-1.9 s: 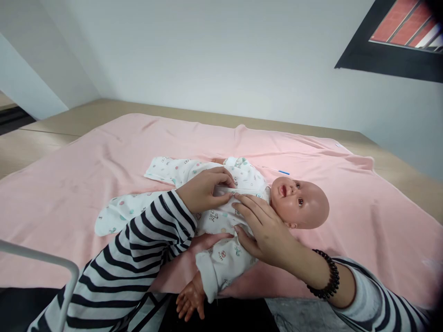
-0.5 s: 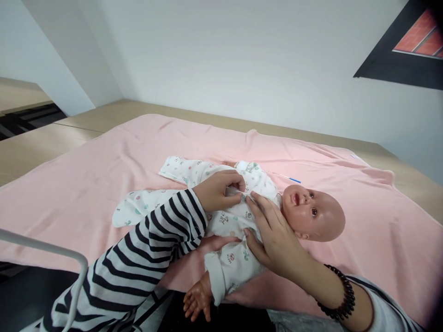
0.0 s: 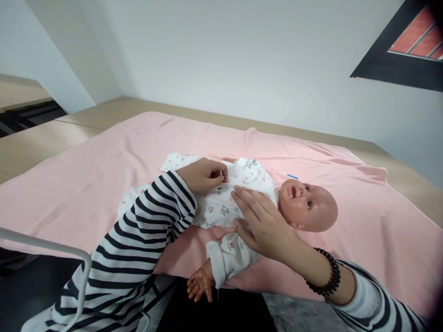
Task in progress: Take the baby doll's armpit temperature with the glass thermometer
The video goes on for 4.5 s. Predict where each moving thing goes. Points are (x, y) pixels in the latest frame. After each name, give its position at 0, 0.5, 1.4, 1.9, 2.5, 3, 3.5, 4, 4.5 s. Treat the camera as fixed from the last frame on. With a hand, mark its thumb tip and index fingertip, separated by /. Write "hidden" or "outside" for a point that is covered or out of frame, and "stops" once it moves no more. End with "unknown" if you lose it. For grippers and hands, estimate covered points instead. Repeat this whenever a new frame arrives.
left hand: (225, 181)/(225, 185) (222, 188)/(225, 187) (225, 193)/(226, 189) (223, 191)/(226, 189) (222, 195)/(221, 192) (222, 193)/(224, 190) (222, 195)/(220, 191) (224, 197)/(225, 193) (228, 189)/(224, 191)
right hand: (237, 220)/(232, 197) (229, 224)/(223, 199) (229, 222)/(225, 191) (229, 221)/(226, 191) (229, 222)/(228, 193) (230, 222)/(228, 193) (230, 221)/(228, 192) stops

